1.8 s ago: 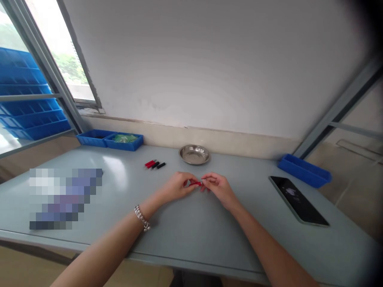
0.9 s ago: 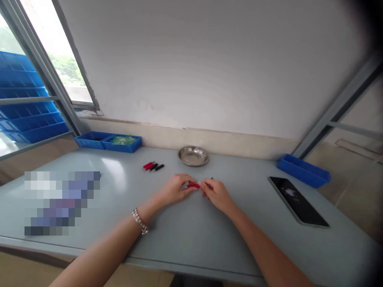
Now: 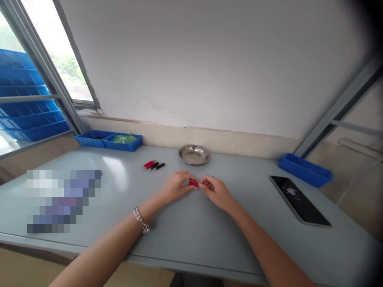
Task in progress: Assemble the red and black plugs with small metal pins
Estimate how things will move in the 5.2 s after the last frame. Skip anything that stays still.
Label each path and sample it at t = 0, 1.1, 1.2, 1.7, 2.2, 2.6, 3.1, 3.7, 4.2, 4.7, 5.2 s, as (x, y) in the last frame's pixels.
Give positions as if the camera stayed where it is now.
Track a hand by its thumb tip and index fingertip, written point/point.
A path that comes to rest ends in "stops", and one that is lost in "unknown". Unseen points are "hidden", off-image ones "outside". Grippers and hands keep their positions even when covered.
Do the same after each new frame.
red pen-like plug: (193, 183) (193, 181) (193, 182) (194, 183) (194, 179) (196, 179) (157, 156) (161, 160) (164, 163) (167, 165) (155, 155)
small metal tip: hidden (200, 183) (201, 184) (202, 182) (203, 179) (204, 180) (162, 153) (167, 157) (169, 160) (172, 161) (160, 151)
left hand: (198, 188)/(197, 183) (196, 184)/(197, 182) (196, 184)/(197, 182) (198, 186)/(197, 184) (197, 183)/(196, 178) (195, 180)/(194, 180) (157, 159)/(155, 161) (163, 166)/(159, 165) (164, 168)/(162, 167) (166, 169)/(165, 168) (155, 157)/(153, 160)
right hand: (200, 184)/(201, 188) (200, 182)/(205, 194) (200, 182)/(204, 194) (202, 181)/(207, 194) (203, 181)/(205, 188) (204, 181)/(207, 190) (220, 173)/(229, 166) (218, 177)/(223, 176) (220, 181)/(223, 183) stops

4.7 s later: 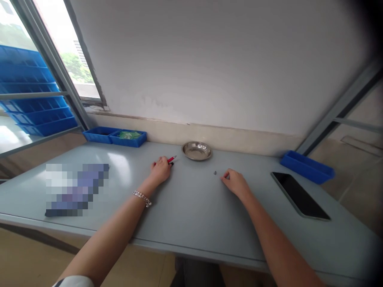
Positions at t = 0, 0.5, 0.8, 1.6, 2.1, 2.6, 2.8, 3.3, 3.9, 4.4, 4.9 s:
red pen-like plug: (171, 159) (160, 150) (156, 157) (159, 158) hidden hidden hidden (158, 164) stops
black pen-like plug: (171, 164) (171, 164) (171, 164) (171, 164) (170, 164) (171, 164) (181, 169) (199, 172) stops
small metal tip: (175, 156) (164, 146) (161, 154) hidden hidden hidden hidden hidden hidden hidden hidden
small metal tip: hidden hidden hidden (222, 171) (221, 170) (220, 169) (216, 170) (206, 175) stops
left hand: (170, 164)/(169, 163) (160, 152)/(157, 155) (153, 157)/(151, 161) (164, 160)/(163, 159) (172, 166)/(171, 164) (173, 169)/(170, 169) (181, 173)/(180, 172) (199, 179)/(199, 177) (197, 176)/(200, 176) stops
right hand: (223, 178)/(225, 178) (223, 178)/(225, 179) (224, 178)/(225, 180) (223, 173)/(222, 174) (221, 171)/(220, 171) (221, 171)/(220, 170) (216, 173)/(215, 172) (206, 176)/(205, 173) (205, 176)/(205, 176) stops

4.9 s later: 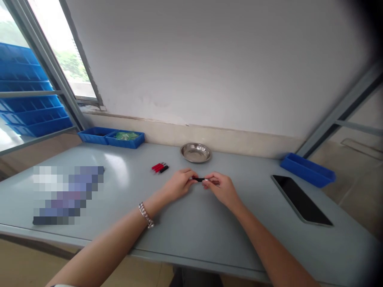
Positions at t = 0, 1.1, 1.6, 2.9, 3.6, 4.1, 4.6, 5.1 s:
black pen-like plug: (199, 179) (198, 177) (199, 178) (198, 176) (152, 159) (157, 161) stops
small metal tip: (206, 180) (204, 178) (206, 178) (205, 176) (158, 157) (162, 158) (163, 160) (162, 161)
left hand: (196, 180)/(198, 180) (193, 179)/(196, 177) (193, 181)/(198, 179) (193, 178)/(197, 176) (150, 160)/(150, 159) (154, 163)/(154, 162) (153, 165)/(155, 163) (154, 163)/(155, 163)
right hand: (204, 181)/(205, 181) (206, 180)/(205, 177) (206, 181)/(204, 180) (206, 178)/(205, 178) (214, 177)/(207, 176) (217, 178)/(210, 177) stops

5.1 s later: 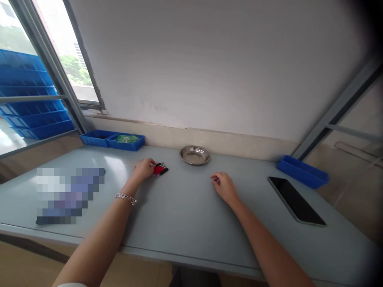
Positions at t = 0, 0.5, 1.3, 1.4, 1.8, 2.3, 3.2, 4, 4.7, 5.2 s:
black pen-like plug: (164, 171) hidden hidden hidden (168, 169) (174, 171) (194, 182) (195, 180) (195, 180) (197, 177)
small metal tip: hidden hidden hidden hidden hidden (211, 177) (202, 181) (202, 181) (202, 181) (204, 178)
left hand: (154, 165)/(155, 165) (178, 173)/(176, 171) (171, 170)/(170, 168) (170, 169)/(168, 168) (168, 169)/(166, 170) (175, 173)/(174, 173) (198, 185)/(200, 181) (199, 184)/(200, 180) (198, 183)/(200, 179) (199, 182)/(198, 177)
right hand: (215, 181)/(211, 179) (215, 180)/(211, 179) (215, 180)/(210, 180) (215, 180)/(210, 179) (215, 180)/(210, 179) (211, 179)/(209, 177) (200, 184)/(201, 180) (202, 178)/(204, 179) (203, 178)/(205, 192) (204, 178)/(206, 185)

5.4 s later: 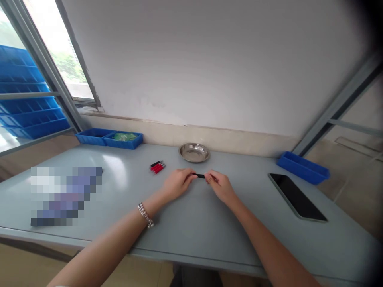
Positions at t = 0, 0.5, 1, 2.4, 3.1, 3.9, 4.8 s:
black pen-like plug: (199, 175) (198, 174) (152, 160) (157, 165) stops
red pen-like plug: (159, 170) (159, 170) (159, 170) (159, 170) (170, 173) (199, 184) (199, 176)
small metal tip: (206, 176) (205, 175) (158, 159) hidden hidden hidden hidden
left hand: (196, 176)/(196, 177) (194, 175)/(195, 172) (151, 159)/(149, 160) (156, 164)/(156, 165) (170, 174)/(167, 174) (200, 187)/(199, 188) (197, 178)/(197, 178)

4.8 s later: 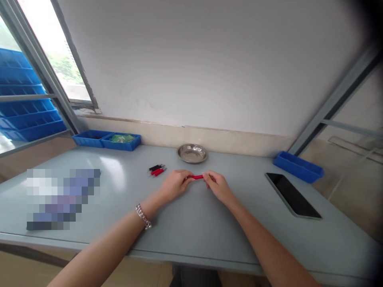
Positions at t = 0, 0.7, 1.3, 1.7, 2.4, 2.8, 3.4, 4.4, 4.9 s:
right hand: (204, 174)/(207, 183) (202, 176)/(203, 180) (203, 178)/(205, 179) (203, 179)/(205, 178) (217, 174)/(217, 174) (218, 177)/(216, 177) (218, 179)/(218, 180) (203, 177)/(204, 178) (202, 177)/(204, 178)

